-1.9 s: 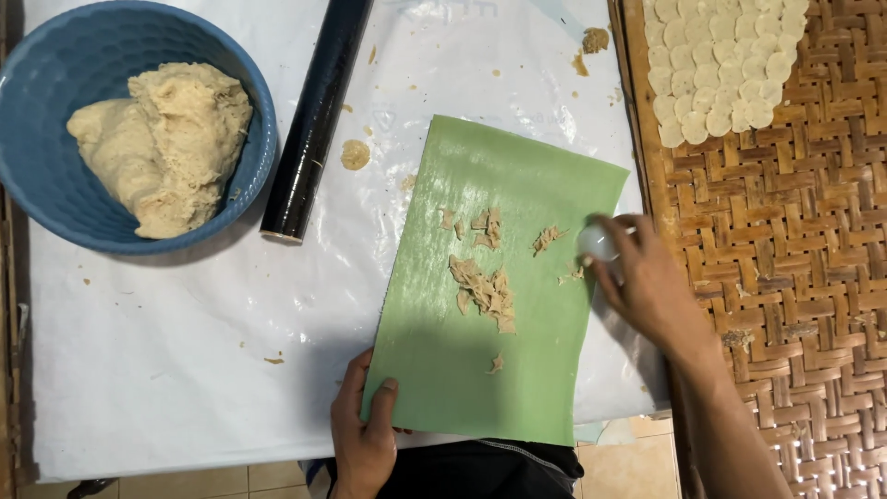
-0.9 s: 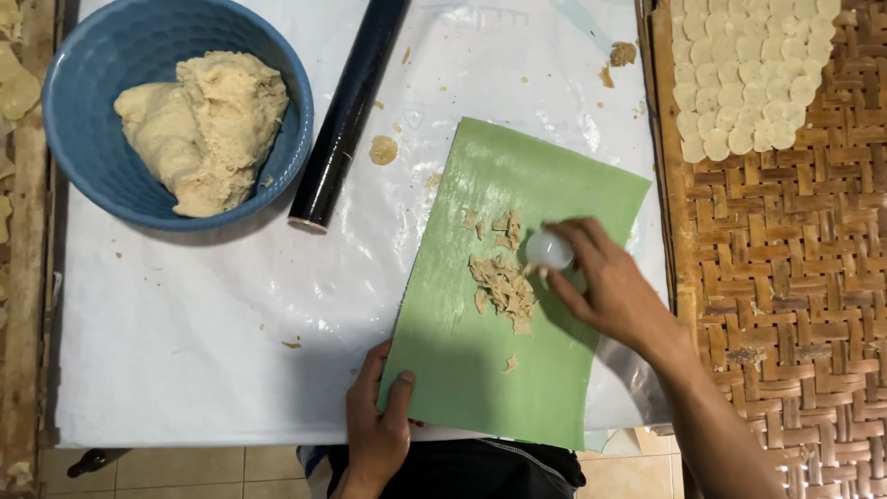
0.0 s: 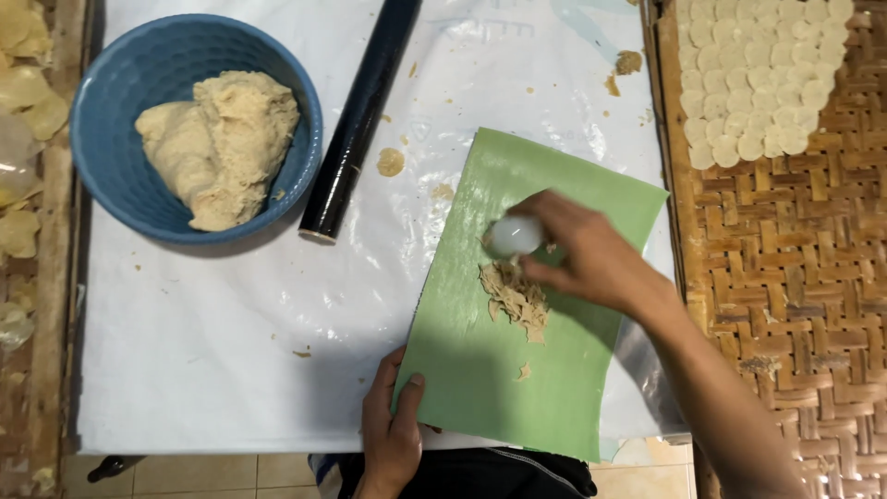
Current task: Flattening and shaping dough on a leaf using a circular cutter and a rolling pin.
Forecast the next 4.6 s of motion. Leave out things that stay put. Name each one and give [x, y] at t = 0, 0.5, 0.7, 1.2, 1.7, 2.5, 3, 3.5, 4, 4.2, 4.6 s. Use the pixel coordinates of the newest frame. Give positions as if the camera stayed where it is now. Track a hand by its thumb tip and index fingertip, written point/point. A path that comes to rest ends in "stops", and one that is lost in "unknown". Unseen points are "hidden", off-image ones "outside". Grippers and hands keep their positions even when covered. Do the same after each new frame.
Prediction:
small white plastic circular cutter: [514, 236] [754, 228] [748, 232] stops
black rolling pin: [363, 104] [363, 104] [357, 116] [367, 115] [391, 147] [399, 148] [394, 157] [403, 158] [427, 178] [470, 220] [510, 259]
green rectangular leaf sheet: [528, 295] [543, 275] [543, 275] [543, 275] [543, 275] [543, 275] [543, 275] [543, 275] [543, 275] [540, 287] [537, 280]
small clump of beige dough scraps: [514, 295] [514, 295] [514, 295] [518, 290] [533, 284] [538, 280] [537, 279] [544, 290] [541, 298] stops
left hand: [413, 386]/[422, 354] [399, 286]/[363, 250] [387, 225]/[352, 180] [393, 204]/[356, 161] [378, 210]/[345, 177] [383, 212]/[350, 206] [392, 230]/[350, 214] [398, 252]/[361, 243] [410, 285]/[373, 269] [423, 312]/[391, 287] [431, 318]/[409, 291]
right hand: [524, 263]/[511, 218] [750, 232]/[819, 198] [608, 258]/[610, 229] [490, 234]/[493, 220] [544, 269]/[546, 263] [561, 364]/[557, 354] [565, 287]/[556, 276] [566, 286]/[565, 280] [605, 206]/[603, 180] [589, 172]/[583, 142] [603, 170]/[609, 142]

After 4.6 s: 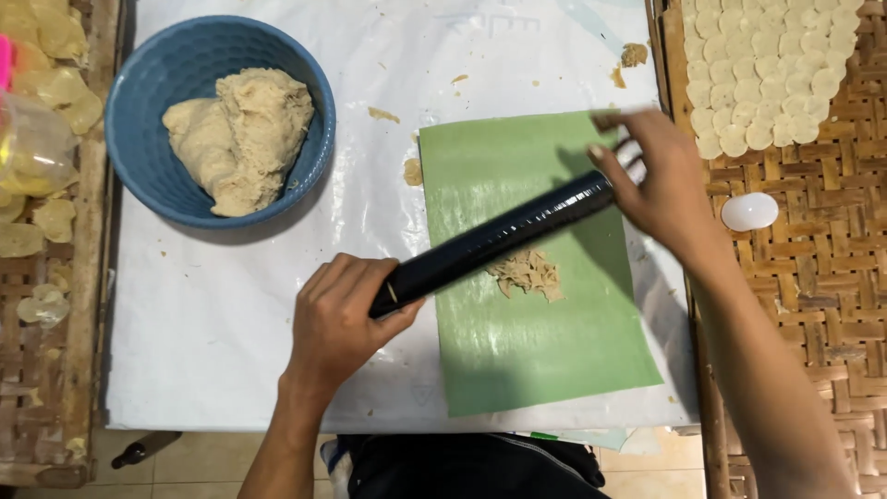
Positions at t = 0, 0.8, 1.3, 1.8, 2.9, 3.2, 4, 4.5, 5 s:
black rolling pin: [499, 237] [417, 205] [480, 233] [487, 234] [507, 263] [504, 243] [506, 259] [511, 208] [490, 221]
small clump of beige dough scraps: [524, 272] [515, 262] [511, 264] [516, 263] [505, 229] stops
left hand: [420, 292]/[399, 266] [382, 290]/[351, 272] [422, 299]/[395, 278] [428, 299]/[401, 277] [475, 281]/[456, 225] [473, 225]/[447, 179] [460, 281]/[462, 245] [466, 221]/[467, 185] [449, 240]/[445, 206]
right hand: [591, 149]/[596, 120] [539, 258]/[533, 240] [546, 264]/[534, 249] [550, 275]/[539, 271] [545, 251]/[544, 208] [543, 194]/[546, 157] [552, 273]/[561, 221] [569, 195]/[565, 173] [569, 220]/[572, 193]

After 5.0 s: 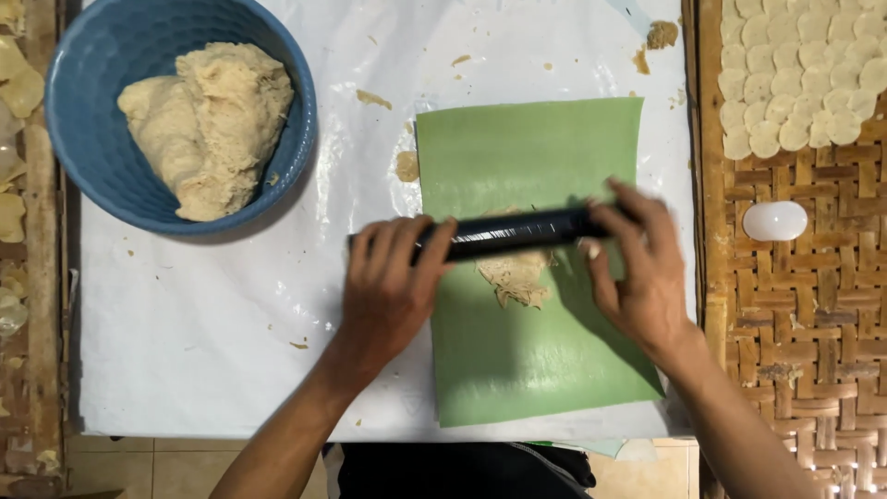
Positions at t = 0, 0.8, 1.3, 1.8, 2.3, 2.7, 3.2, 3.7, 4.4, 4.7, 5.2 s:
black rolling pin: [499, 234] [505, 211] [510, 255] [516, 276] [518, 262] [518, 256] [516, 233] [519, 244] [509, 233] [513, 253] [513, 251]
left hand: [452, 259]/[450, 218] [441, 265]/[421, 219] [469, 271]/[476, 234] [456, 315]/[484, 274] [481, 288]/[463, 229] [483, 276]/[450, 223] [477, 204]/[440, 149] [479, 269]/[474, 222] [468, 218]/[440, 172] [485, 272]/[451, 208] [482, 287]/[464, 233]
right hand: [588, 235]/[593, 205] [543, 289]/[531, 279] [562, 233]/[565, 199] [559, 285]/[579, 225] [561, 253]/[576, 195] [559, 235]/[576, 181] [565, 161]/[577, 102] [602, 200]/[600, 138] [549, 207]/[551, 151] [552, 257]/[555, 195] [547, 272]/[569, 211]

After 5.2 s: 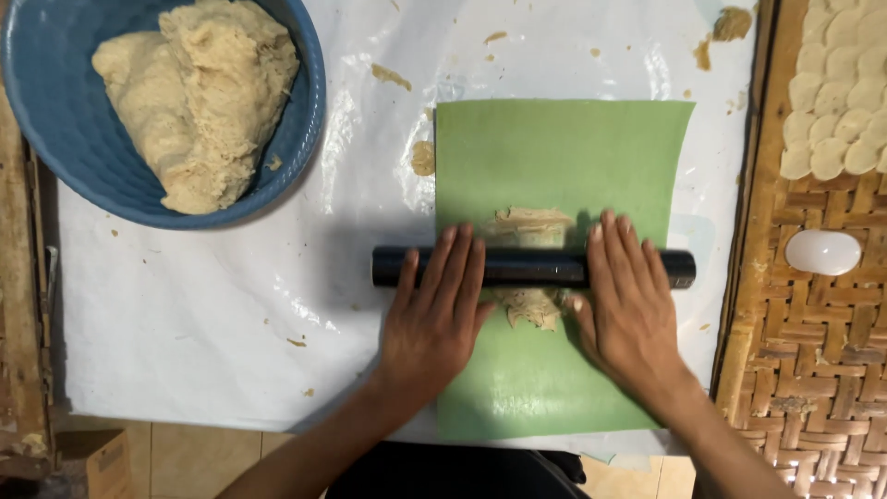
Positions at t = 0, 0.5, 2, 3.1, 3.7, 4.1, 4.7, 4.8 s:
black rolling pin: [532, 268] [535, 198] [515, 195] [547, 58] [470, 64] [451, 47] [463, 63] [462, 60]
small clump of beige dough scraps: [529, 266] [529, 266] [529, 266] [529, 266] [524, 238] [519, 236] [523, 228] [524, 227]
left hand: [493, 303]/[479, 245] [510, 144]/[479, 78] [482, 190]/[455, 123] [480, 109]/[464, 53] [417, 144]/[449, 155] [409, 142]/[440, 155] [419, 144]/[447, 154] [418, 143]/[446, 155]
right hand: [568, 294]/[598, 227] [581, 121]/[602, 58] [557, 186]/[579, 122] [676, 16]/outside [556, 143]/[552, 126] [553, 146]/[553, 131] [542, 136]/[538, 121] [544, 131]/[541, 119]

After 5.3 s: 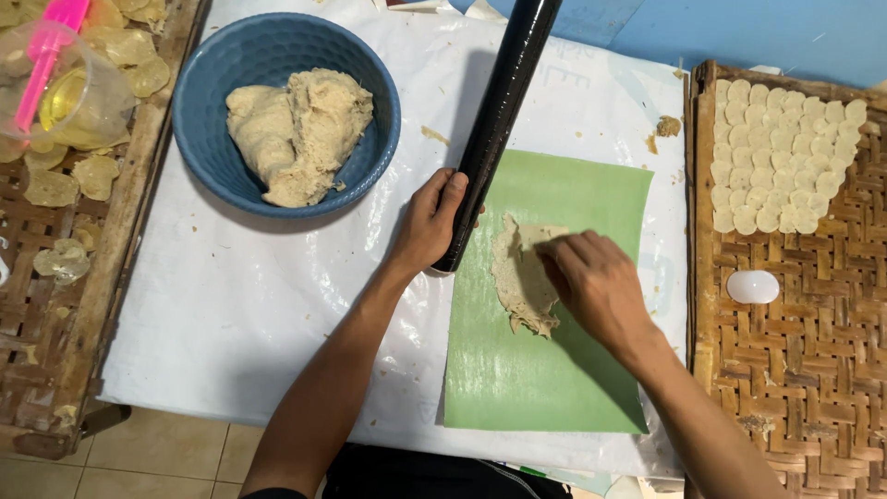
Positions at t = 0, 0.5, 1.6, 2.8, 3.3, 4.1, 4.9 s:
black rolling pin: [492, 126] [489, 134] [545, 252] [533, 291] [529, 225] [535, 222] [537, 230]
left hand: [460, 175]/[476, 193] [460, 178]/[476, 195] [520, 265]/[511, 215] [500, 327]/[501, 279] [507, 164]/[480, 118] [504, 236]/[511, 201] [509, 164]/[486, 116]
right hand: [551, 258]/[548, 256] [542, 308]/[538, 304] [587, 246]/[598, 203] [586, 326]/[593, 267] [580, 175]/[591, 136] [609, 228]/[606, 196] [599, 156]/[609, 122]

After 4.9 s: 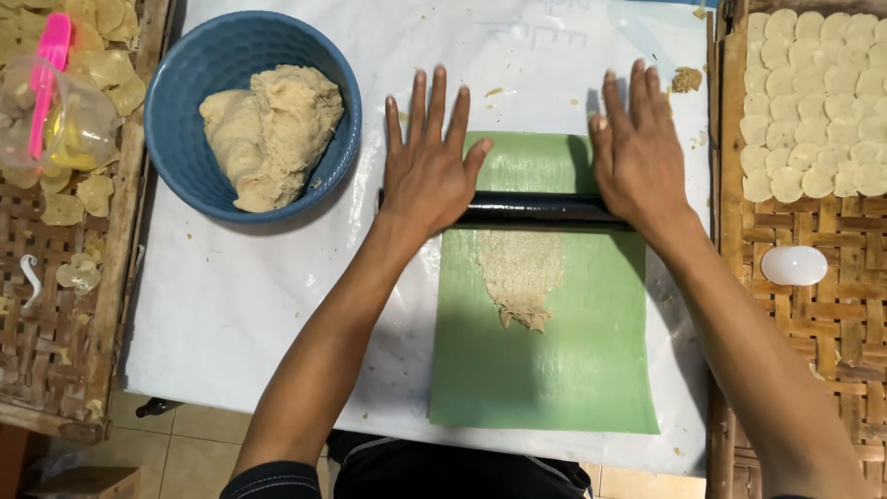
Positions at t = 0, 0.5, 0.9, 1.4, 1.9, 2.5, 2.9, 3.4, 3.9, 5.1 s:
black rolling pin: [529, 211] [516, 264] [515, 223] [519, 170] [487, 243] [527, 234] [532, 264] [530, 250] [532, 283] [508, 229]
green rectangular leaf sheet: [543, 279] [543, 279] [543, 279] [543, 279] [546, 277] [534, 239] stops
left hand: [488, 141]/[462, 88] [471, 292]/[499, 256] [506, 213]/[483, 162] [481, 191]/[480, 139] [452, 274]/[452, 225] [506, 211]/[488, 171] [499, 251]/[476, 195] [508, 195]/[477, 138] [495, 267]/[467, 208] [435, 283]/[421, 237]
right hand: [594, 119]/[611, 74] [586, 294]/[595, 233] [566, 218]/[576, 165] [663, 76]/[628, 59] [591, 136]/[610, 125] [570, 173]/[596, 129] [569, 248]/[596, 190] [595, 194]/[610, 156] [594, 267]/[617, 214] [529, 301]/[535, 280]

